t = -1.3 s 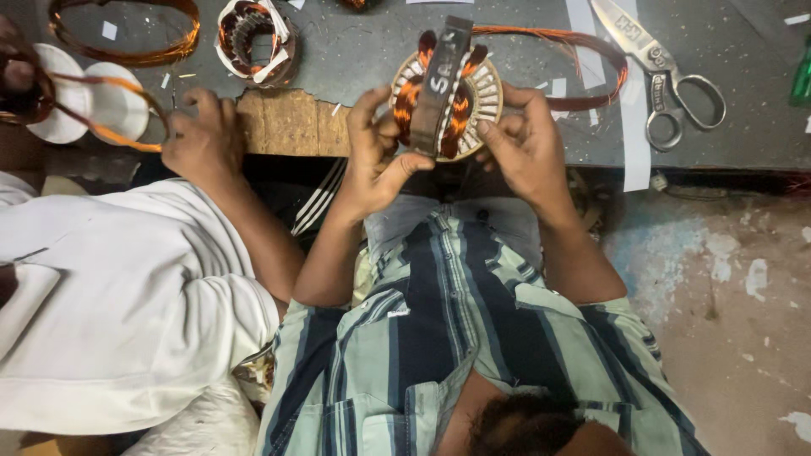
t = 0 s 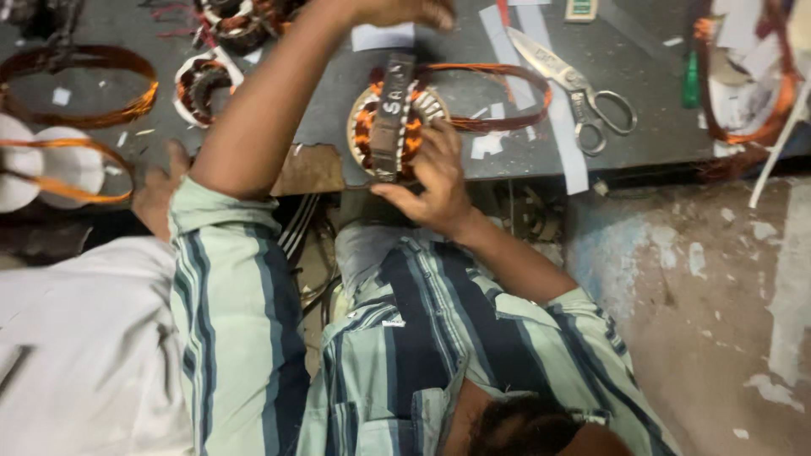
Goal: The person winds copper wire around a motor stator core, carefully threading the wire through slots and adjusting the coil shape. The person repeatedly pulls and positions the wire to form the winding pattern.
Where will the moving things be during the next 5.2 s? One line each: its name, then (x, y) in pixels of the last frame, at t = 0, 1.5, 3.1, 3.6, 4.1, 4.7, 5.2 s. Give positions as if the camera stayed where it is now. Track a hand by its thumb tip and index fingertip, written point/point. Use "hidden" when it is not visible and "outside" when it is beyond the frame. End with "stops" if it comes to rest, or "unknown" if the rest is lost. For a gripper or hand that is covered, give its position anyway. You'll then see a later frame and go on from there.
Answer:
dark stator core with copper windings: (393, 117) (413, 134) (374, 147) stops
copper wire coil loop: (484, 98) (375, 69) (272, 153) (256, 89) (250, 86) (242, 134) (243, 142)
round cream slotted plastic stand: (399, 129) (393, 146) (331, 182) stops
right hand: (377, 197)/(398, 154) (392, 203)/(398, 163) (225, 59)/(192, 42) unknown

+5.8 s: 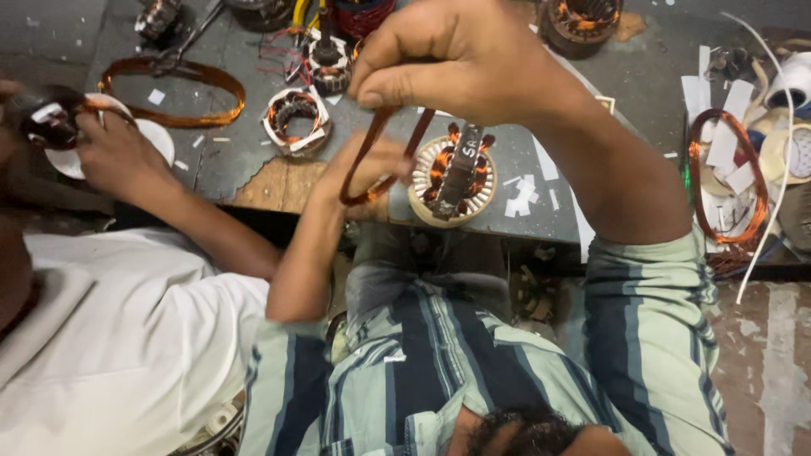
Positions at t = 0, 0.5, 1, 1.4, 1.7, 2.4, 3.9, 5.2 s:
dark stator core with copper windings: (460, 171) (460, 171) (460, 171) (460, 171) (415, 163) (411, 166) (417, 167) (437, 157)
copper wire coil loop: (390, 146) (356, 147) (330, 148) (312, 148) (305, 141) (450, 173) (459, 177) (521, 197)
left hand: (406, 165)/(410, 163) (348, 259)/(353, 264) (364, 188)/(303, 145) (382, 143)/(357, 90) (372, 178)/(392, 129) (373, 200)/(377, 192) (376, 189)/(388, 169) (404, 157)/(402, 141)

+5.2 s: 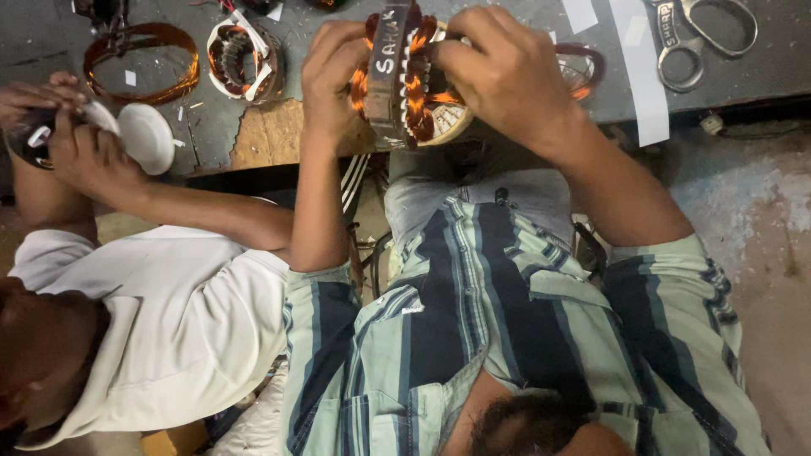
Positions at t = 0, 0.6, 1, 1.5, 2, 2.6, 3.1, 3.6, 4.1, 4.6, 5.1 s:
dark stator core with copper windings: (395, 73) (395, 79) (364, 93) (497, 73) (527, 52) (458, 70) (396, 85) (396, 85) (422, 69) (486, 52) (452, 72)
copper wire coil loop: (558, 73) (511, 79) (536, 51) (630, 81) (677, 56) (638, 45) (581, 50) (523, 64) outside hidden hidden
left hand: (385, 66)/(373, 46) (392, 82)/(387, 59) (366, 77)/(365, 48) (439, 107)/(444, 106) (432, 89)/(436, 89) unknown
right hand: (460, 58)/(454, 57) (597, 64)/(577, 39) (647, 20)/outside (570, 35)/(583, 3) (683, 2)/outside outside/(725, 26) (714, 22)/(681, 57) (551, 18)/outside (529, 25)/(516, 7) (537, 6)/outside (494, 73)/(487, 4)

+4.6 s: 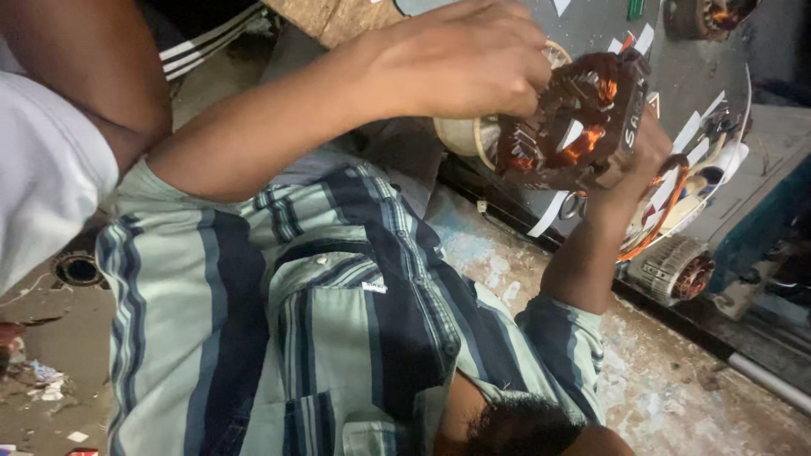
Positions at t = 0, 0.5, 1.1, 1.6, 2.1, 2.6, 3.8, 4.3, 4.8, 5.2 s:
dark stator core with copper windings: (577, 124) (581, 124) (601, 129) (602, 126) (591, 127) (577, 113) (560, 51) (560, 51) (560, 51) (523, 63)
copper wire coil loop: hidden hidden hidden hidden hidden hidden (503, 189) (520, 145) (542, 132) (528, 113)
left hand: (510, 114)/(511, 109) (522, 107)/(507, 85) (543, 90)/(540, 79) (521, 86)/(533, 85) (523, 79)/(584, 35) (550, 65)/(580, 28) (514, 157)/(553, 146) (467, 146)/(474, 138) (505, 24)/(505, 5) (478, 39)/(493, 25)
right hand: (585, 119)/(594, 99) (533, 129)/(577, 84) (604, 93)/(638, 69) (556, 124)/(605, 84) (545, 124)/(589, 93) (555, 129)/(575, 96) (458, 209)/(395, 160) (531, 123)/(540, 102) (517, 109)/(523, 103) (507, 105)/(517, 106)

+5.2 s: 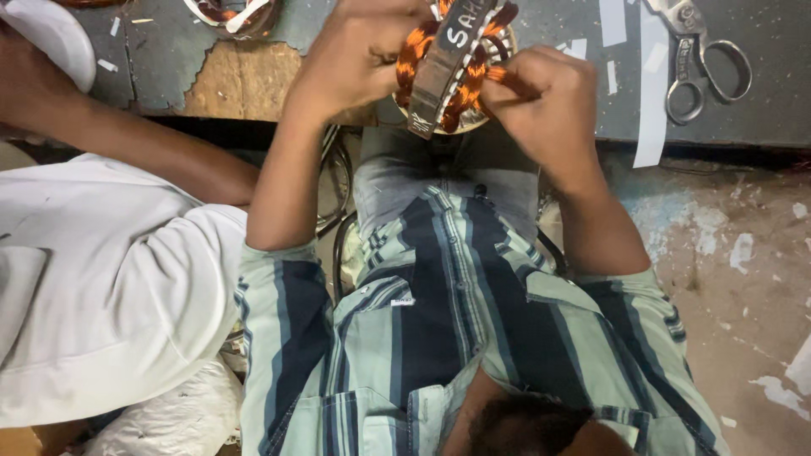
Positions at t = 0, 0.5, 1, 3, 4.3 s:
dark stator core with copper windings: (450, 57) (441, 63) (448, 52) hidden (492, 35)
copper wire coil loop: (504, 82) (490, 86) (498, 105) (548, 72) (542, 94)
left hand: (413, 62)/(417, 42) (394, 69)/(412, 38) (401, 66)/(417, 31) unknown
right hand: (494, 82)/(505, 76) (488, 89)/(486, 77) (638, 81)/(643, 65) (539, 96)/(549, 90) (540, 52)/(547, 41)

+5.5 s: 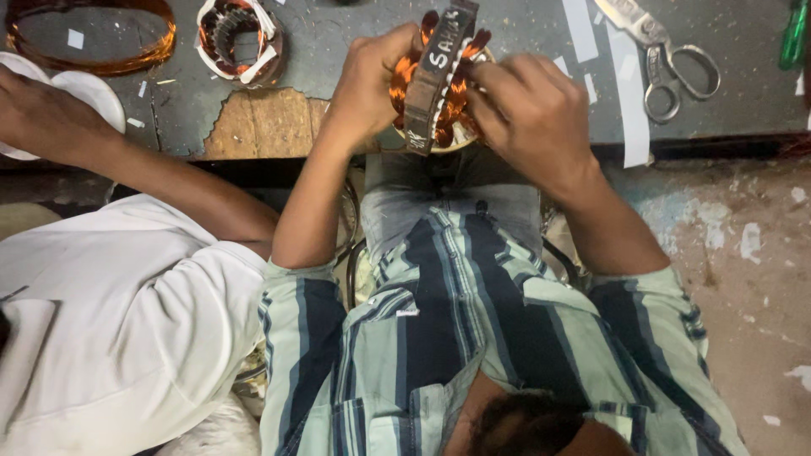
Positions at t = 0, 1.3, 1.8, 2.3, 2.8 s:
copper wire coil loop: (466, 111) (481, 126) (488, 138) (513, 133) (511, 126)
left hand: (437, 83)/(427, 54) (433, 89)/(424, 68) stops
right hand: (476, 95)/(484, 86) (490, 96)/(502, 94) (492, 103)/(504, 95) (595, 140)/(603, 118) (589, 124)/(592, 120)

